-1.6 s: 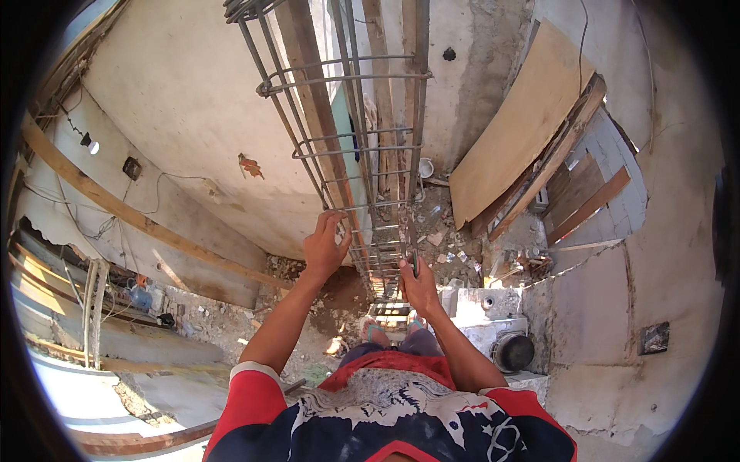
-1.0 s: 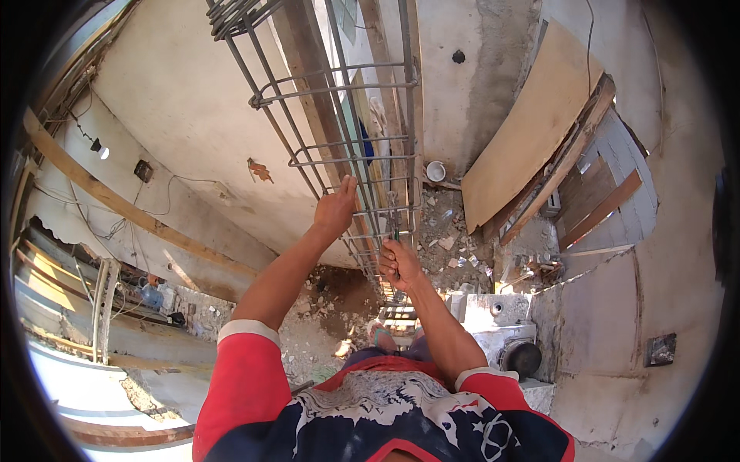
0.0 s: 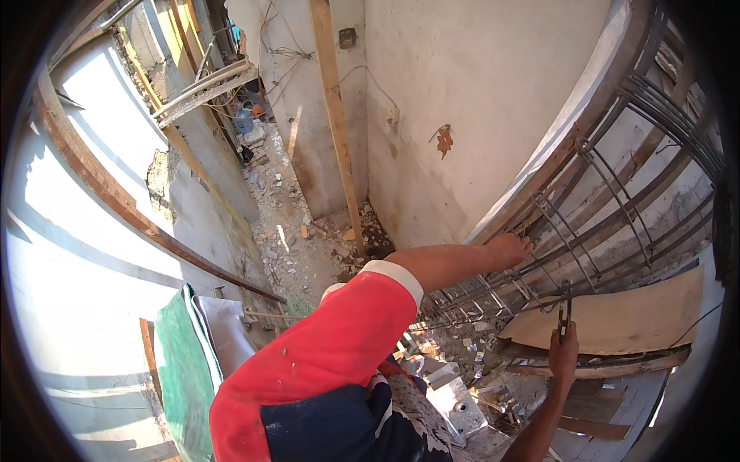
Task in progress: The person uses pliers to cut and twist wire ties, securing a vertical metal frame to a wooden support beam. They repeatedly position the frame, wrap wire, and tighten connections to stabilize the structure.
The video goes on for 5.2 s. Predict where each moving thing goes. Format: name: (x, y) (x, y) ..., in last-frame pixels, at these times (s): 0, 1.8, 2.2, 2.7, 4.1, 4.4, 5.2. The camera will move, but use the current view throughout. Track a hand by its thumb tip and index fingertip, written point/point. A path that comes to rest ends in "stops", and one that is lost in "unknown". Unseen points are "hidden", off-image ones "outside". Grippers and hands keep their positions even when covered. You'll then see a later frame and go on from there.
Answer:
metal pliers with green handle: (564, 311) (558, 216) (541, 229) stops
thin wire tie: hidden (479, 287) (524, 313) (558, 339) (590, 299) (591, 272) (598, 278)
left hand: (512, 258)/(527, 245) (472, 290)/(481, 286) (521, 309)/(524, 314) (546, 336)/(542, 347) (587, 283)/(585, 298) (585, 278)/(586, 297) (593, 276)/(580, 291)
right hand: (558, 331)/(565, 326) (552, 212)/(570, 212) (532, 322)/(530, 312) (573, 324)/(563, 319) (589, 304)/(579, 312) (601, 264)/(593, 262) (614, 264)/(601, 249)

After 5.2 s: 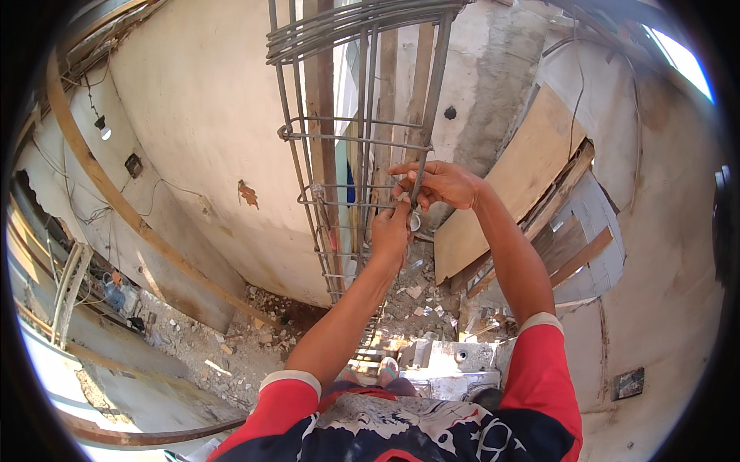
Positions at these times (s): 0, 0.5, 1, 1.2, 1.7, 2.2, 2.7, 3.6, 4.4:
metal pliers with green handle: (321, 210) (321, 210) (321, 210) (321, 210) (321, 210) (321, 210) (321, 210) (317, 202) (483, 230)
thin wire tie: (406, 196) (414, 196) (416, 222) (414, 236) (420, 219) (427, 224) (414, 209) (422, 216) (410, 209)
left hand: (407, 197)/(407, 217) (410, 202)/(411, 214) (414, 223)/(415, 222) (415, 249)/(410, 238) (425, 240)/(417, 234) (430, 250)/(424, 237) (315, 240)/(303, 234) (315, 204)/(310, 196) (400, 217)/(406, 213)
right hand: (411, 174)/(394, 173) (418, 181)/(413, 181) (432, 223)/(437, 228) (415, 229)/(415, 238) (416, 219)/(428, 211) (431, 201)/(426, 207) (414, 228)/(425, 219) (422, 236)/(441, 213) (489, 260)/(487, 235)

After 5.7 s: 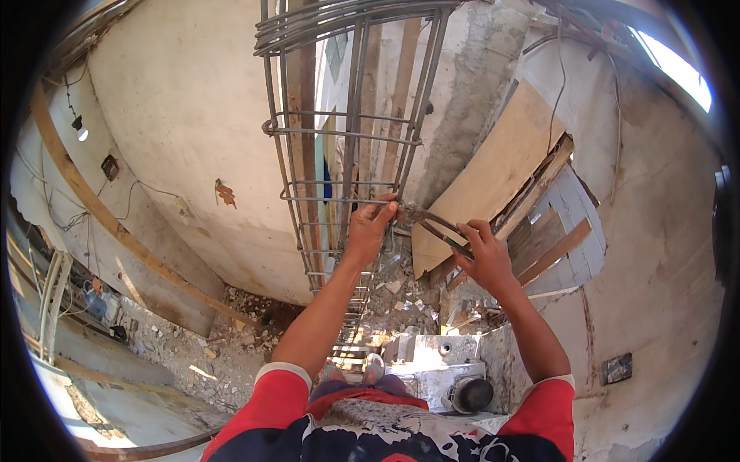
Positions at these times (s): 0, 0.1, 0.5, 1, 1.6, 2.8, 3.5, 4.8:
metal pliers with green handle: (437, 225) (436, 222) (431, 236) (431, 235) (433, 244) (440, 236) (436, 256) (417, 260)
thin wire tie: (399, 204) (398, 204) (399, 204) (398, 205) (404, 208) (412, 205) (415, 209) (402, 208)
left hand: (394, 204)/(397, 197) (394, 204)/(397, 197) (392, 205)/(396, 197) (399, 212)/(389, 209) (436, 213)/(441, 232) (435, 200)/(439, 231) (436, 213)/(437, 240) (420, 207)/(426, 233)
right hand: (457, 245)/(462, 224) (459, 241)/(466, 226) (443, 260)/(448, 252) (448, 257)/(445, 246) (450, 247)/(440, 265) (446, 257)/(449, 244) (445, 256)/(435, 278) (437, 271)/(419, 285)

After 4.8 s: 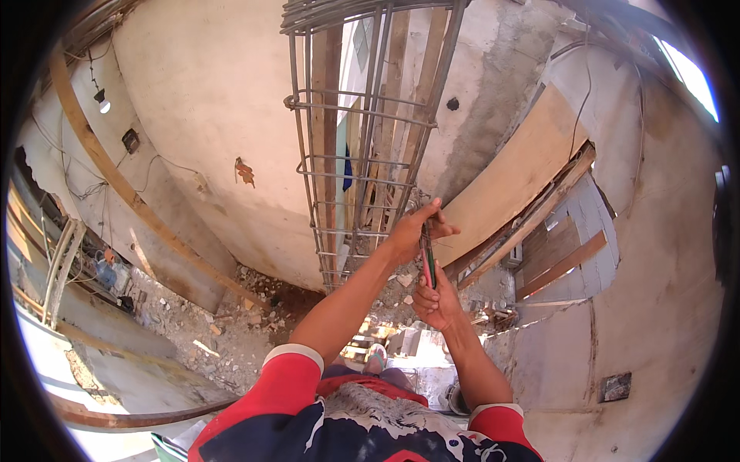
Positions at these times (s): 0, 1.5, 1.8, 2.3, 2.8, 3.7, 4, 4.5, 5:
metal pliers with green handle: (428, 248) (406, 254) (402, 209) (384, 222) hidden hidden hidden hidden hidden
thin wire tie: hidden (306, 247) (275, 261) (295, 266) (331, 254) (447, 197) (431, 166) (408, 165) (408, 170)
left hand: (434, 195)/(438, 221) (295, 246)/(305, 244) (276, 267)/(287, 265) (295, 271)/(305, 270) (325, 254)/(334, 254) (383, 215)/(383, 201) (391, 186)/(384, 165) (381, 168)/(377, 163) (396, 187)/(394, 178)
right hand: (447, 261)/(428, 274) (402, 241)/(400, 224) (395, 196)/(391, 192) (371, 218)/(386, 224) (343, 257)/(337, 261) (462, 207)/(453, 203) (449, 183)/(439, 181) (428, 158)/(421, 160) (423, 164)/(421, 165)

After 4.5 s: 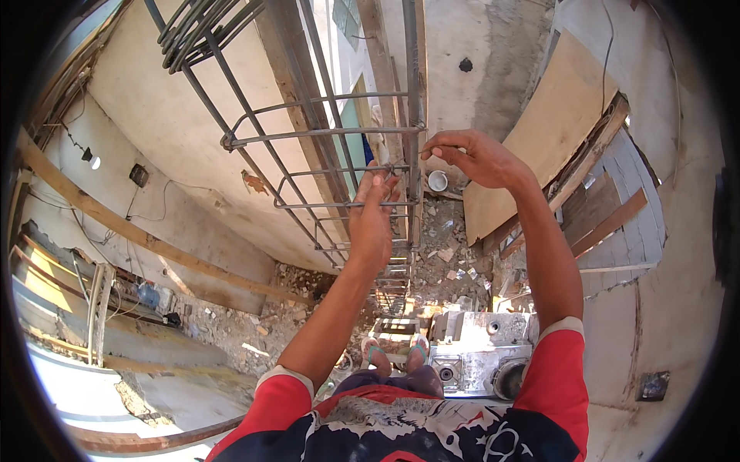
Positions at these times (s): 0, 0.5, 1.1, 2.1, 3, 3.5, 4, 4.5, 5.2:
thin wire tie: (414, 165) (416, 171) (418, 195) (408, 178) (414, 180) (417, 176) (415, 173) (411, 176) (409, 178)
left hand: (380, 177)/(378, 165) (404, 193)/(402, 181) (406, 203)/(412, 195) (400, 187)/(397, 178) (396, 182)/(403, 179) (388, 184)/(391, 165) (392, 177)/(392, 160) stops
right hand: (437, 155)/(430, 157) (432, 163)/(430, 163) (430, 202)/(430, 170) (440, 179)/(424, 166) (424, 188)/(429, 174) (425, 165)/(425, 184) (429, 184)/(422, 162) (417, 192)/(423, 167) (402, 252)/(411, 236)

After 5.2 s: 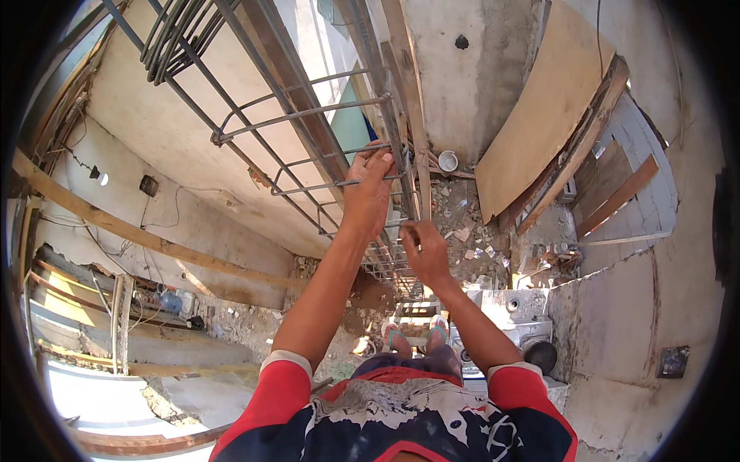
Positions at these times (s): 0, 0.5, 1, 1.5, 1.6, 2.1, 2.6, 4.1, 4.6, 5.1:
metal pliers with green handle: (408, 236) (425, 231) (419, 336) (441, 199) (441, 191) (430, 177) (437, 178) (435, 147) stops
thin wire tie: (399, 150) (399, 150) (399, 150) (399, 150) (399, 150) (398, 162) (401, 162) (395, 161) stops
left hand: (385, 154)/(380, 142) (364, 149)/(377, 142) (360, 155)/(373, 145) (357, 155)/(373, 144) (357, 156)/(373, 144) (358, 160)/(374, 143) (358, 163)/(372, 145) (347, 166)/(369, 148) stops
right hand: (402, 229)/(409, 212) (443, 238)/(448, 226) (429, 343)/(424, 326) (458, 225)/(440, 212) (458, 214)/(438, 202) (454, 197)/(434, 190) (455, 192)/(440, 180) (464, 143)/(444, 131) (458, 147)/(437, 129) (465, 143)/(439, 128)

